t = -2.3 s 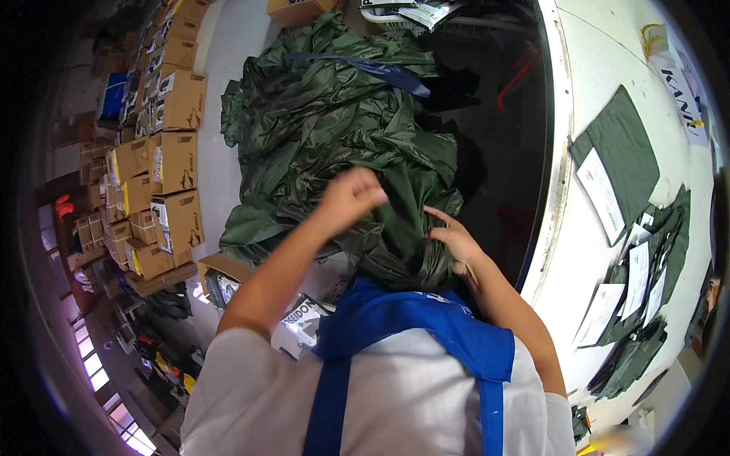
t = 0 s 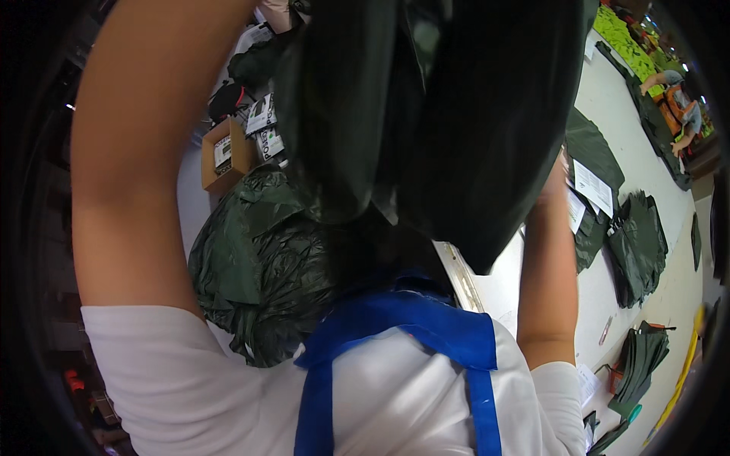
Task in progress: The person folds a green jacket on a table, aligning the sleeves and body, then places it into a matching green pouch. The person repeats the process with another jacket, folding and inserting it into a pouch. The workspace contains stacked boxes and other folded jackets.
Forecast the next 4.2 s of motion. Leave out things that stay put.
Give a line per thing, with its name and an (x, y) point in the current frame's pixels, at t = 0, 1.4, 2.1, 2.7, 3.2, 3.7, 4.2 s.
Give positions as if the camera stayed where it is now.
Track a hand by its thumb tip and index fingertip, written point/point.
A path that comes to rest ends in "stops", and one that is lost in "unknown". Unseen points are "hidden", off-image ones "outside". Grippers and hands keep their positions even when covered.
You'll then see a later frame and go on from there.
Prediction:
dark green rain jacket: (439, 125) (623, 196) (595, 216) (551, 205) (566, 209) (571, 239) (554, 224)
left hand: outside (680, 142)/(687, 125) (527, 193)/(541, 196) (480, 210)/(485, 188) (514, 253)/(534, 246) (582, 291)/(593, 287) (543, 307)/(556, 289)
right hand: (496, 112)/(488, 66) (516, 258)/(517, 236) (646, 278)/(652, 279) (496, 313)/(501, 299) (521, 315)/(534, 299) (605, 288)/(600, 261) (540, 289)/(563, 278)

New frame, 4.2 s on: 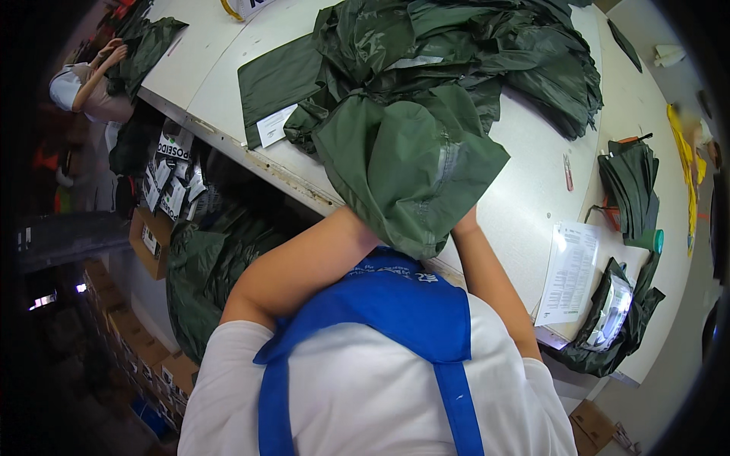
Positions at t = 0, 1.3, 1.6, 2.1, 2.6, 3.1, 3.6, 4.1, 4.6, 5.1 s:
dark green rain jacket: (399, 103) (428, 128) (427, 136) (432, 132) (433, 140) (432, 136) (425, 131) (419, 135) (420, 128) (412, 119)
left hand: (438, 201)/(447, 171) (368, 193)/(357, 196) (363, 205)/(357, 195) (475, 233)/(471, 196) (443, 240)/(461, 210) (442, 201)/(455, 183) (419, 230)/(437, 208) (434, 238)/(436, 229) (431, 219)/(426, 209) (419, 195)/(418, 181)
right hand: (439, 178)/(460, 150) (497, 254)/(492, 244) (465, 269)/(461, 257) (423, 254)/(432, 221) (508, 205)/(511, 200) (472, 224)/(452, 214) (474, 219)/(476, 213) (460, 213)/(475, 196) (447, 222)/(444, 210) (448, 192)/(449, 170)

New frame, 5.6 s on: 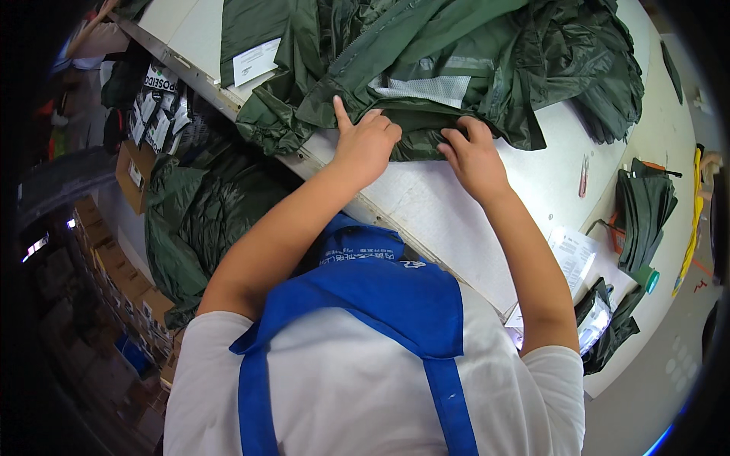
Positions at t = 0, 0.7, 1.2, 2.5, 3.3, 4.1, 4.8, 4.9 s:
dark green rain jacket: (416, 66) (419, 68) (415, 70) (418, 79) (427, 80) (427, 79) (431, 77) (430, 74)
left hand: (390, 142)/(393, 138) (397, 143)/(403, 116) (388, 137)/(396, 122) (454, 165)/(461, 150) (481, 174)/(469, 160) (465, 169)/(457, 168) (402, 168)/(401, 164) (406, 165)/(405, 158)
right hand: (442, 153)/(449, 135) (454, 145)/(456, 130) (458, 149)/(458, 127) (494, 161)/(490, 147) (488, 159)/(483, 158) (495, 175)/(498, 171) (436, 177)/(436, 158) (433, 166)/(431, 158)

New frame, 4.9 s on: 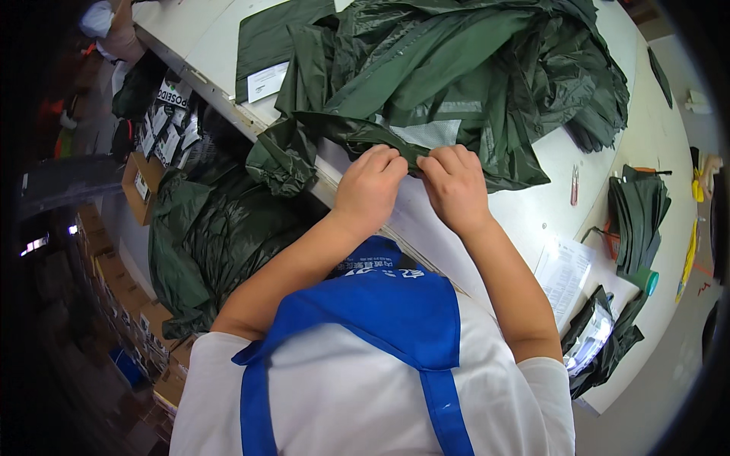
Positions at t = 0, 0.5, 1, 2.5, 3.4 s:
dark green rain jacket: (422, 91) (416, 97) (431, 104) (449, 93) (413, 71)
left hand: (403, 173)/(402, 166) (337, 146)/(323, 125) (314, 129)/(320, 122) (373, 132)/(397, 102) (345, 134)/(371, 120)
right hand: (427, 174)/(425, 165) (478, 205)/(477, 198) (339, 192)/(356, 159) (443, 180)/(444, 160) (463, 157)/(439, 129)

